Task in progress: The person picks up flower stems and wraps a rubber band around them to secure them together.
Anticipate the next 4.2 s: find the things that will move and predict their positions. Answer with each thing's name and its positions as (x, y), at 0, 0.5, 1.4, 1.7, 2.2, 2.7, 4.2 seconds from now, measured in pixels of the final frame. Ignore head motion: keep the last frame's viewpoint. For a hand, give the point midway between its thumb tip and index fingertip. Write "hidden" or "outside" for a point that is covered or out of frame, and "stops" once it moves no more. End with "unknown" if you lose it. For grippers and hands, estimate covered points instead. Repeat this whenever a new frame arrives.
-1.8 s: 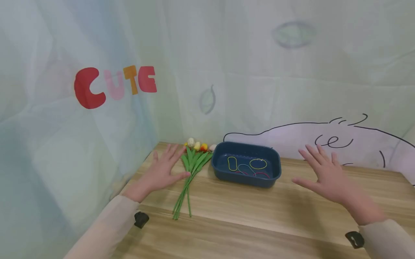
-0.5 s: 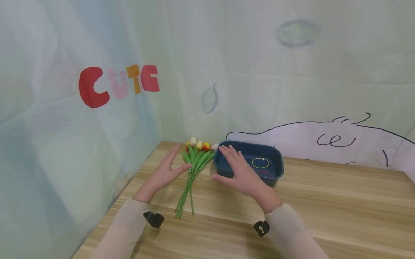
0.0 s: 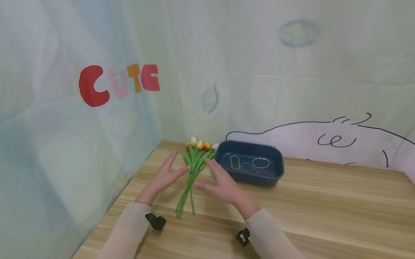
left hand: (176, 156) (178, 163) (181, 169) (181, 171) (179, 174) (181, 177) (184, 184)
right hand: (193, 169) (188, 174) (185, 180) (184, 183) (183, 184) (185, 184) (181, 184)

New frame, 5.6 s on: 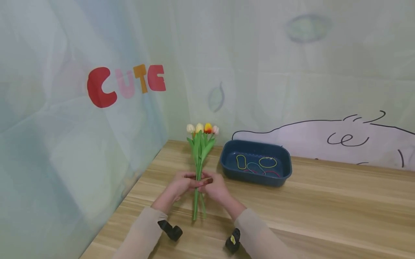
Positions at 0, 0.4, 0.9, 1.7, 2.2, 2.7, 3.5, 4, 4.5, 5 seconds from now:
bunch of artificial tulips: (199, 163) (207, 157) (224, 156) (239, 158) (236, 159) (228, 162) (219, 165) (220, 166) (215, 164) (213, 163)
left hand: (196, 178) (204, 175) (222, 179) (243, 186) (244, 187) (231, 173) (228, 180) (229, 179) (224, 175) (222, 174)
right hand: (192, 179) (201, 175) (216, 178) (234, 200) (236, 204) (234, 208) (233, 209) (234, 208) (244, 180) (249, 158)

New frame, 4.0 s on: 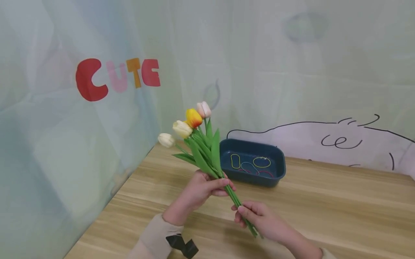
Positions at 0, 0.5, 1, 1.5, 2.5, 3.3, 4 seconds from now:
left hand: (222, 180) (217, 175) (215, 174) stops
right hand: (227, 209) (238, 181) (243, 158) (245, 153) (243, 163) (244, 169) (244, 164)

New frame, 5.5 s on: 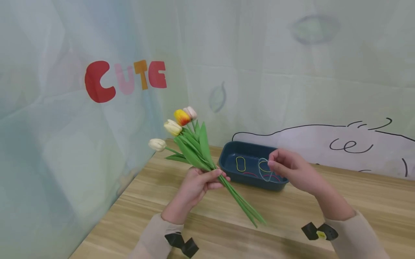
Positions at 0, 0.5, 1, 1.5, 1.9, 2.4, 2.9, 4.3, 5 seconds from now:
bunch of artificial tulips: (206, 163) (204, 162) (203, 161) (202, 160) (204, 161) (207, 164) (215, 169) (225, 180) (227, 181)
light green rubber band: (266, 170) (267, 183) (266, 205) (266, 219) (269, 218) (268, 219) (263, 216) (251, 203) (253, 199)
left hand: (214, 171) (212, 169) (210, 167) (210, 166) (210, 167) (214, 171) (220, 177) (231, 190) (233, 193)
right hand: (260, 165) (266, 182) (270, 204) (270, 217) (272, 217) (272, 215) (265, 209) (243, 187) (246, 178)

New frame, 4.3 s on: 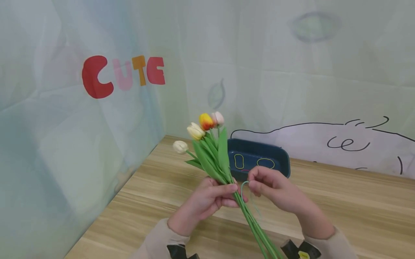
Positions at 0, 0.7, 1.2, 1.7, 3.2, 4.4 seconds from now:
bunch of artificial tulips: (224, 177) (226, 178) (212, 169) (198, 161) (181, 153) (196, 158)
light green rubber band: (250, 200) (252, 196) (249, 189) (233, 188) (213, 198) (251, 181)
left hand: (230, 187) (232, 190) (216, 182) (200, 170) (191, 150) (209, 162)
right hand: (242, 184) (245, 175) (257, 171) (242, 183) (206, 242) (270, 187)

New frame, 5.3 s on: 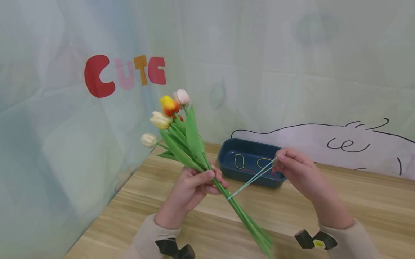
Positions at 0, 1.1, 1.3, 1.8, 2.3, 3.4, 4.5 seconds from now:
bunch of artificial tulips: (201, 163) (181, 154) (177, 152) (174, 151) (184, 152) (201, 165) (180, 154)
light green rubber band: (252, 180) (215, 181) (212, 183) (213, 185) (232, 182) (247, 187) (218, 185)
left hand: (209, 173) (186, 149) (184, 148) (183, 146) (195, 152) (208, 173) (188, 152)
right hand: (268, 161) (211, 206) (206, 215) (208, 224) (240, 206) (261, 171) (211, 215)

